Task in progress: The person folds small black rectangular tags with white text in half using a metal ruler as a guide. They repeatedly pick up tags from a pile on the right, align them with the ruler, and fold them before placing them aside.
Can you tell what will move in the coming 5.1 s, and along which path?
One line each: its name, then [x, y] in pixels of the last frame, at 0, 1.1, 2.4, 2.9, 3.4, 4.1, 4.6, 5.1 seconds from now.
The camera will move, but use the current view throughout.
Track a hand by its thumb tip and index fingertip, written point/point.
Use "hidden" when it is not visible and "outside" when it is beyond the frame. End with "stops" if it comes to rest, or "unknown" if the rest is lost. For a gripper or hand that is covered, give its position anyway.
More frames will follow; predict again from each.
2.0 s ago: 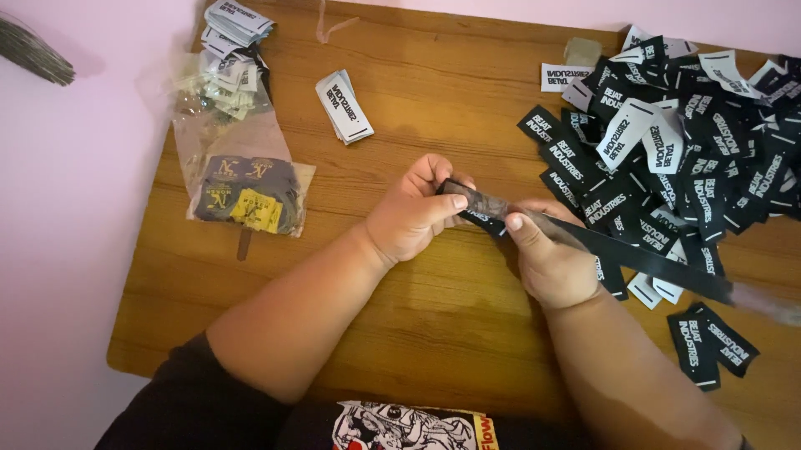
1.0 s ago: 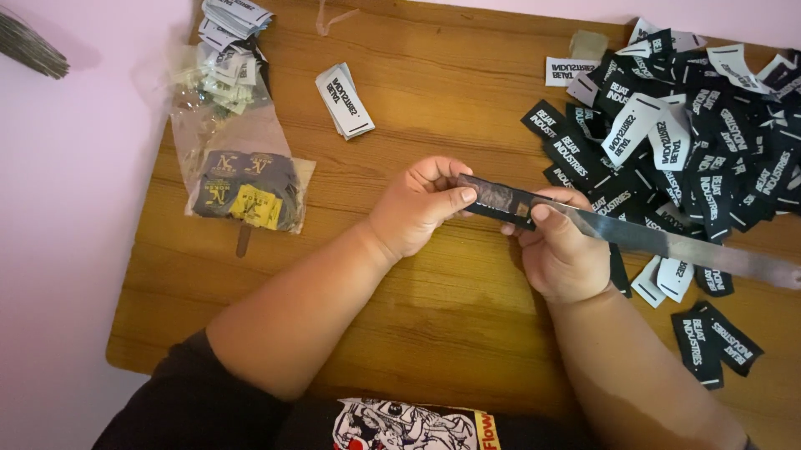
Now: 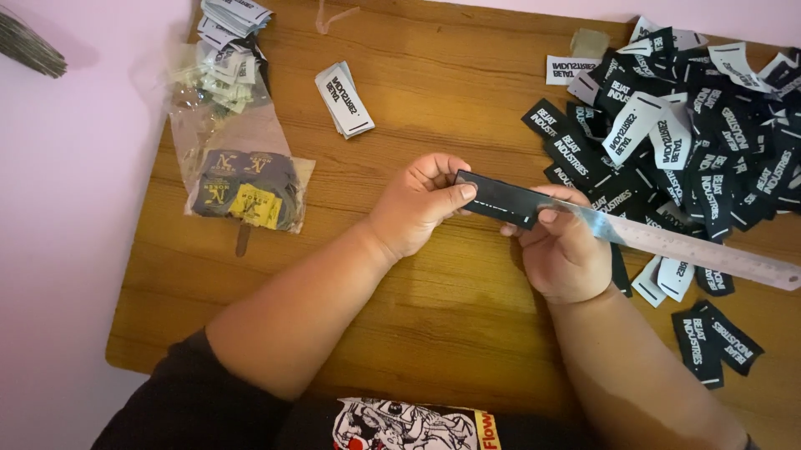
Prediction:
metal ruler: [630, 233] [635, 209] [656, 230] [657, 226] [661, 234] [654, 218] [642, 216] [623, 235]
black tag with white text: [496, 205] [482, 214] [491, 220] [491, 218] [490, 218] [481, 224] [490, 230] [494, 227]
left hand: [472, 191]/[466, 171] [481, 206]/[486, 184] [476, 208]/[479, 201] [477, 207]/[482, 191] [481, 211]/[487, 191] [480, 214]/[483, 197] [484, 213]/[477, 212] [486, 216]/[481, 216]
right hand: [541, 219]/[533, 196] [552, 209]/[554, 181] [495, 210]/[491, 213] [491, 206]/[487, 214] [497, 206]/[495, 206] [527, 212]/[530, 180] [506, 206]/[501, 206] [557, 205]/[520, 182]

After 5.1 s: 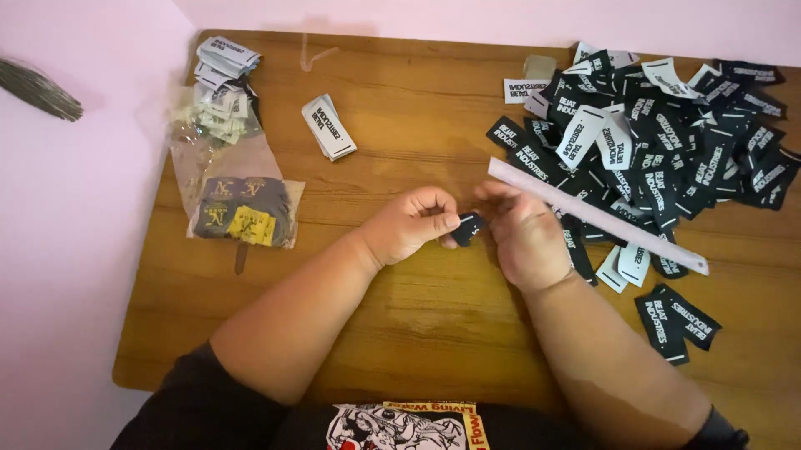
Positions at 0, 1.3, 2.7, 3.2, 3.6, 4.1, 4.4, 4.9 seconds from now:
black tag with white text: [467, 229] hidden hidden hidden hidden [393, 161] [408, 170] [388, 179]
left hand: [459, 219]/[455, 220] [468, 231]/[468, 231] unknown
right hand: [517, 204]/[486, 187] [623, 204]/[634, 225] [579, 359]/[542, 304] [562, 329]/[489, 237] [550, 327]/[492, 245] [584, 328]/[493, 243] [582, 322]/[516, 248] [518, 312]/[530, 310]

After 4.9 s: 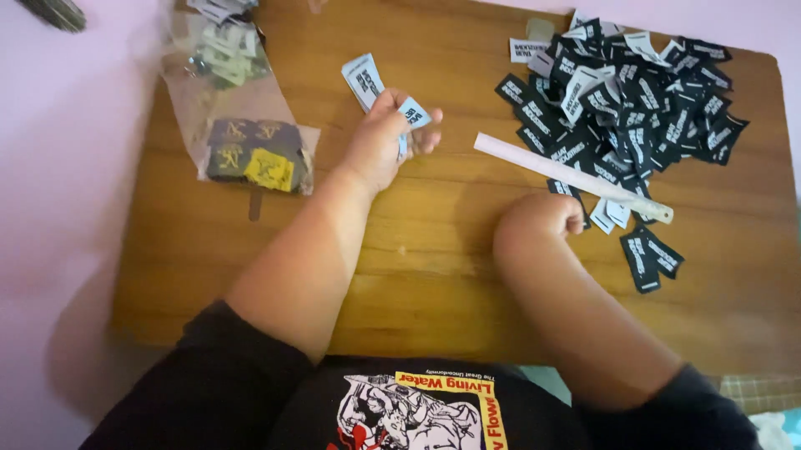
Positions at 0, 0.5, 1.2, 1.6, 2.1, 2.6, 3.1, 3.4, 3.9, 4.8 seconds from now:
metal ruler: [573, 177] [577, 170] [572, 163] [568, 166] [544, 139] [538, 141] [549, 116] [564, 141] [576, 128] [577, 120]
black tag with white text: [412, 120] [404, 137] [418, 128] [428, 131] [430, 130] [442, 136] [419, 121] [434, 134] [448, 142] [453, 139]
left hand: [416, 121]/[406, 109] [410, 124]/[409, 97] [423, 127]/[419, 105] [429, 119]/[429, 117] [428, 120]/[432, 115] [442, 136]/[449, 122] [426, 106]/[426, 99] [441, 120]/[444, 112] [445, 132]/[449, 122] [443, 127]/[441, 119]
right hand: [528, 246]/[535, 246] [529, 151]/[523, 144] [492, 157]/[492, 145] [515, 180]/[495, 169] [498, 132]/[492, 131] [471, 134]/[459, 128] [440, 188]/[445, 168] [447, 151]/[449, 136] [466, 131]/[463, 144] [482, 138]/[479, 158]

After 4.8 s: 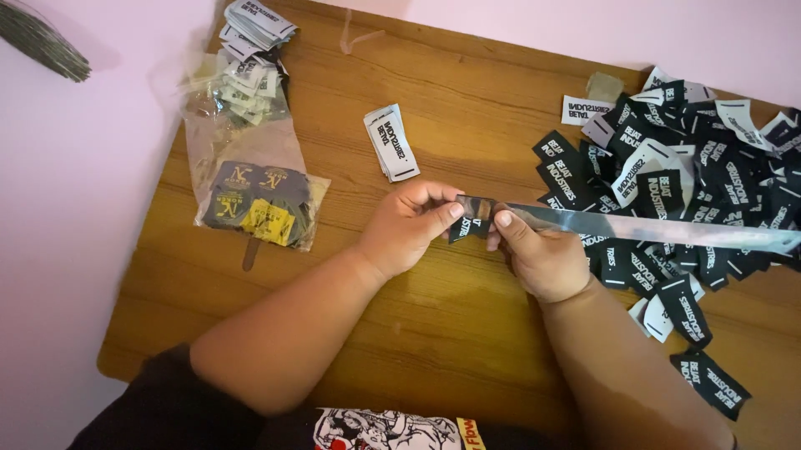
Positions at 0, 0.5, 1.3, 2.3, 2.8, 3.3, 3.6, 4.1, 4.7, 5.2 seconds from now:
metal ruler: [630, 228] [626, 227] [625, 227] [590, 240] [591, 235] [610, 228] stops
left hand: [461, 208]/[461, 196] [461, 207]/[461, 196] [462, 209]/[461, 197] [455, 221]/[447, 212] [453, 226]/[436, 215] [459, 220]/[446, 207] [460, 215]/[447, 203] [459, 210]/[449, 200] [453, 206]/[445, 197] [452, 203]/[444, 196]
right hand: [506, 225]/[500, 246] [503, 216]/[493, 233] [503, 215]/[494, 235] [494, 232]/[482, 203] [488, 247]/[471, 186] [511, 221]/[517, 211] [510, 219]/[520, 211] [501, 218]/[504, 213] [511, 216]/[514, 198] [525, 224]/[517, 199]

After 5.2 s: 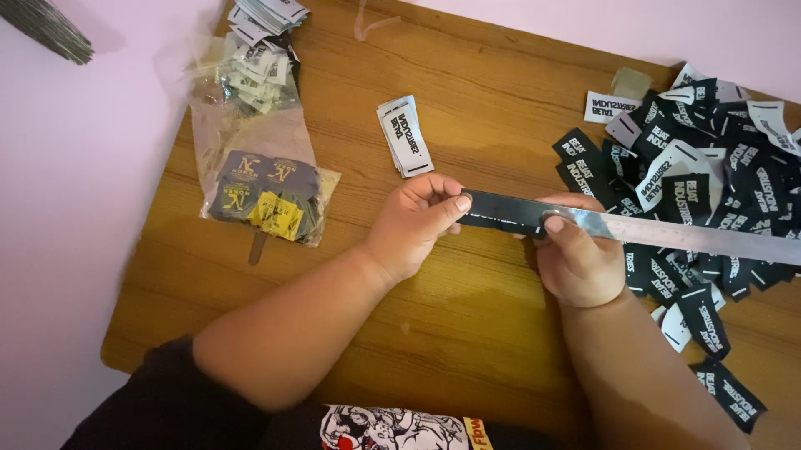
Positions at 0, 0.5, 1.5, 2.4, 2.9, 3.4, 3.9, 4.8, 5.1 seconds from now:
right hand: [546, 227]/[538, 200] [560, 225]/[548, 199] [560, 223]/[558, 204] [550, 224]/[552, 204] stops

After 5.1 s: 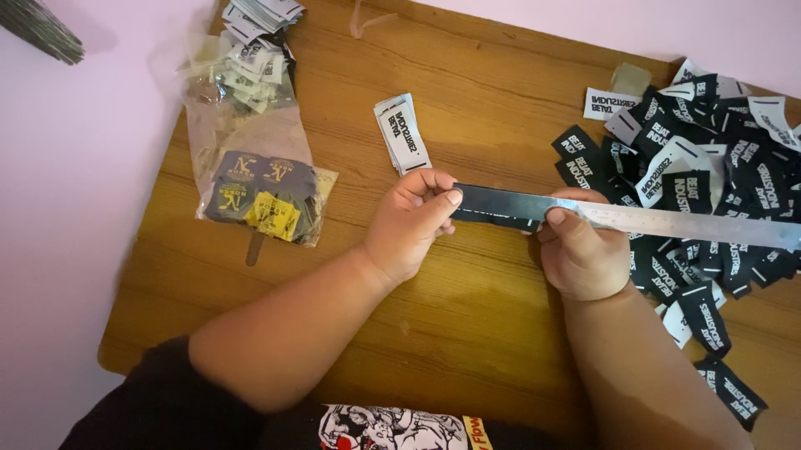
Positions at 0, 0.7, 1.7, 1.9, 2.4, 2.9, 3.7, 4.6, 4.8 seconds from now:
metal ruler: [632, 219] [633, 220] [649, 216] [649, 218] [645, 243] stops
black tag with white text: [498, 209] [500, 211] [497, 235] stops
left hand: [457, 196]/[451, 187] [459, 198]/[450, 188] [483, 239]/[497, 221] [488, 237]/[496, 219] [485, 232]/[481, 217] [480, 228]/[484, 214] stops
right hand: [548, 218]/[549, 201] [550, 219]/[553, 203] [527, 245]/[524, 222] [532, 237]/[533, 208] [505, 249]/[505, 210] [514, 236]/[506, 239] [515, 234]/[509, 234] [519, 240]/[507, 242] [517, 239]/[506, 242]

